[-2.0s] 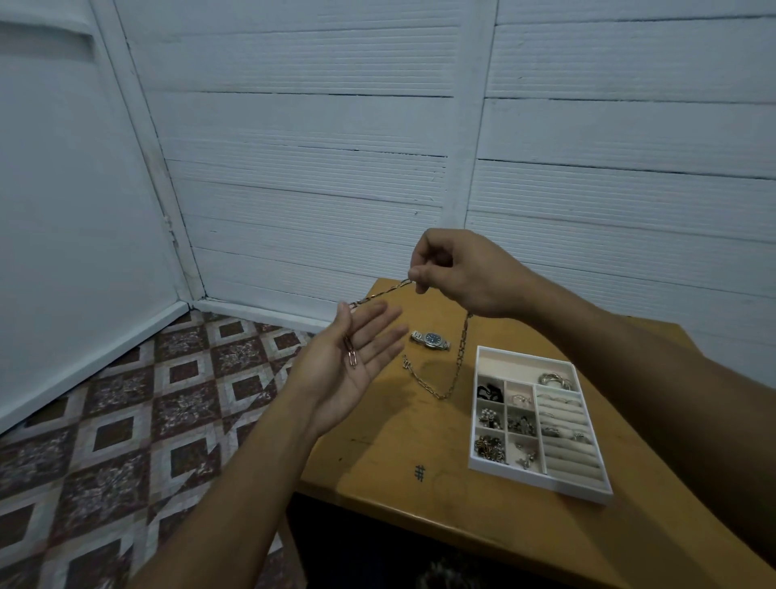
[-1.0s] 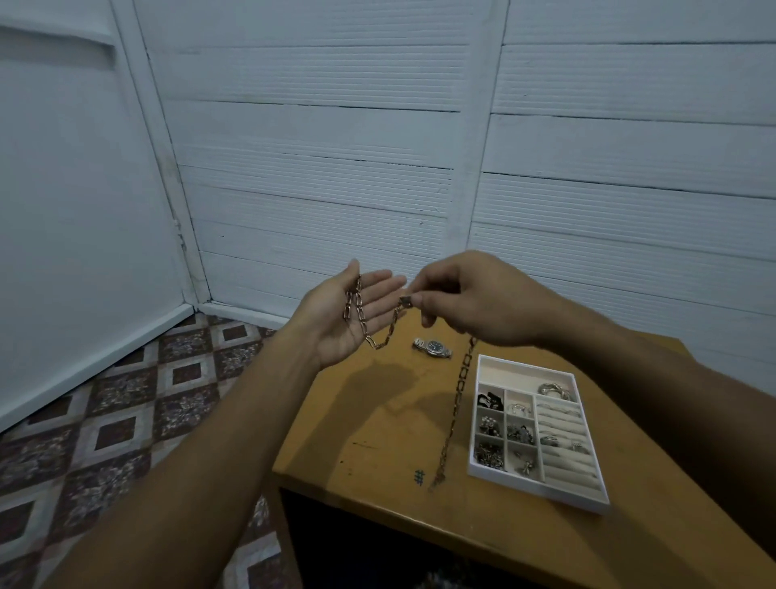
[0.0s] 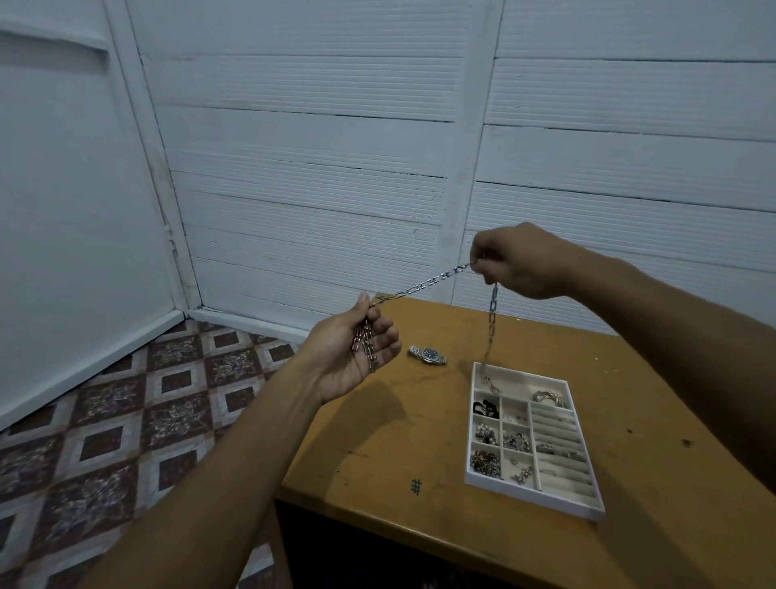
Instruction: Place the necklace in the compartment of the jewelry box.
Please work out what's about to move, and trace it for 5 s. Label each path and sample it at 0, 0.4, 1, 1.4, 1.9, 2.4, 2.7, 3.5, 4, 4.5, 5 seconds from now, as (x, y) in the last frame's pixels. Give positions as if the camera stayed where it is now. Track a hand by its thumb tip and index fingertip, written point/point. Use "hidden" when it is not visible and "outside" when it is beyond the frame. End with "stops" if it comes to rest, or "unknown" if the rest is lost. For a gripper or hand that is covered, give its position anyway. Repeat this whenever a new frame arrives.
silver chain necklace: (406, 291) (396, 309) (369, 331) (354, 337) (408, 360) (419, 377) (397, 364) (412, 366) (459, 386) (442, 370) (477, 381)
left hand: (369, 292)/(377, 316) (384, 313)/(402, 327) (337, 312)/(353, 300) (323, 314)/(341, 307) (386, 325)/(431, 327) (398, 343)/(448, 351) (376, 335)/(412, 326) (396, 325)/(434, 325) (448, 349)/(489, 352) (427, 344)/(452, 335) (458, 347)/(487, 352)
right hand: (472, 263)/(474, 270) (434, 210)/(437, 223) (433, 341)/(439, 344) (463, 328)/(469, 340) (400, 291)/(409, 301) (409, 296)/(415, 301) (434, 382)/(441, 380) (448, 354)/(457, 365) (445, 333)/(445, 330) (466, 394)/(464, 388) (471, 375)/(474, 364)

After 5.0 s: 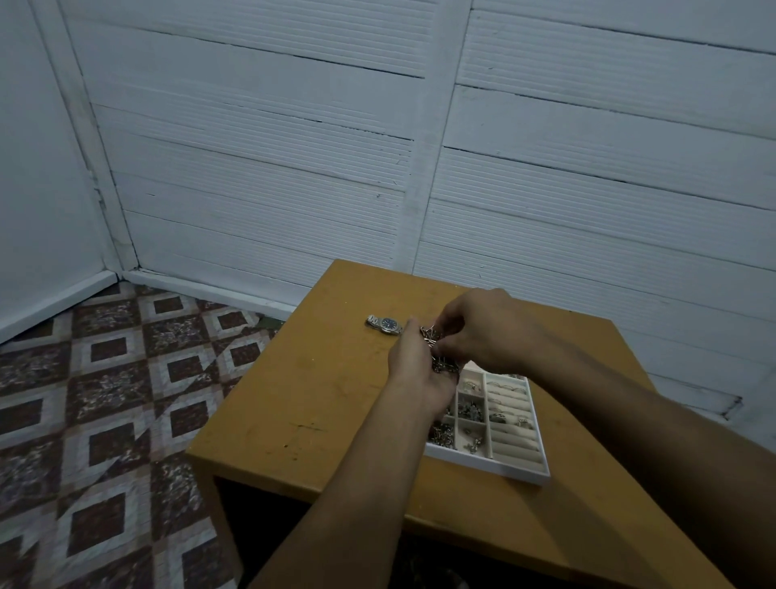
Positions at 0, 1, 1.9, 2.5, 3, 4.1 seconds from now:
silver chain necklace: (436, 352) (470, 355) (467, 337) (477, 324) (474, 332) (474, 354)
left hand: (419, 317)/(448, 323) (453, 319)/(485, 323) (464, 330)/(474, 340) (479, 340)/(480, 336) (470, 343)/(469, 349) (469, 359)/(461, 348)
right hand: (431, 346)/(434, 335) (453, 338)/(453, 321) (480, 312)/(479, 307) (482, 315)/(480, 311) (484, 330)/(483, 326) (481, 356)/(478, 352)

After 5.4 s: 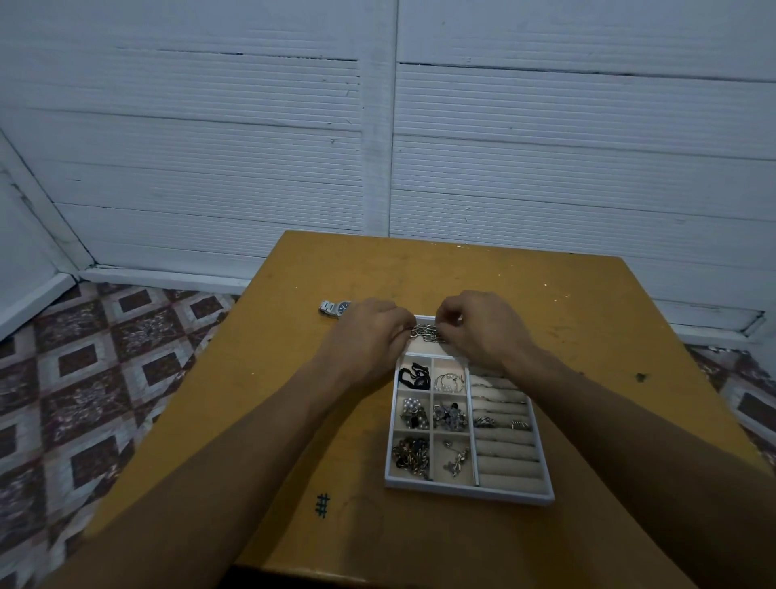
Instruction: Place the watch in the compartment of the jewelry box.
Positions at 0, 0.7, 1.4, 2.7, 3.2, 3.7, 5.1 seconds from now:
silver chain necklace: (424, 333) (441, 339) stops
silver wristwatch with dark dial: (341, 308) (333, 312) (352, 301) (437, 348) (442, 348) (440, 350) (492, 451)
left hand: (408, 328)/(410, 323) (352, 384)/(357, 360) (365, 378)/(368, 357) (423, 329)/(412, 338) (418, 328)/(411, 334) (413, 330)/(410, 331) (396, 435)/(406, 392)
right hand: (438, 319)/(437, 322) (337, 303)/(349, 299) (344, 311)/(354, 300) (441, 329)/(430, 325) (452, 342)/(450, 337) (451, 338)/(453, 335) (536, 449)/(529, 409)

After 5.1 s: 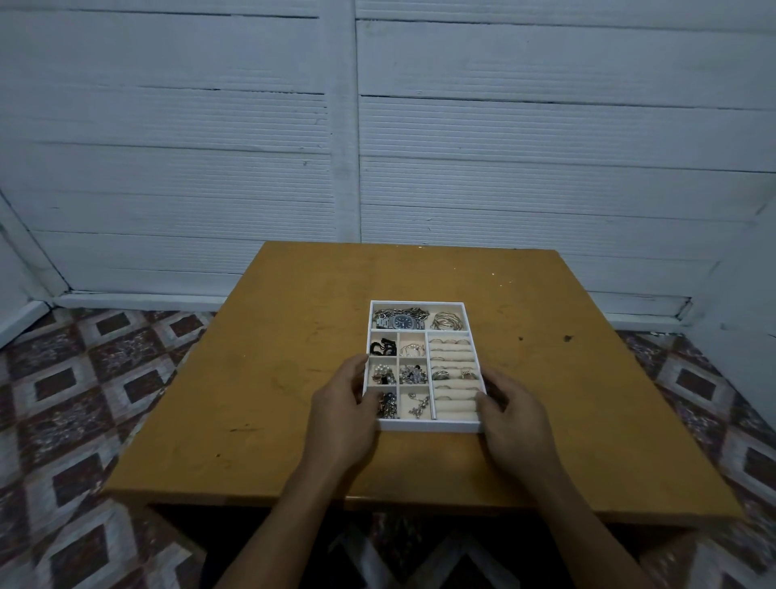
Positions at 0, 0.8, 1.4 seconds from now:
white jewelry box with compartments: (423, 363) (420, 330) (420, 325)
left hand: (369, 388)/(375, 353) (366, 353)/(373, 318) (369, 355)/(362, 319)
right hand: (480, 390)/(475, 362) (475, 352)/(470, 333) (471, 352)/(466, 330)

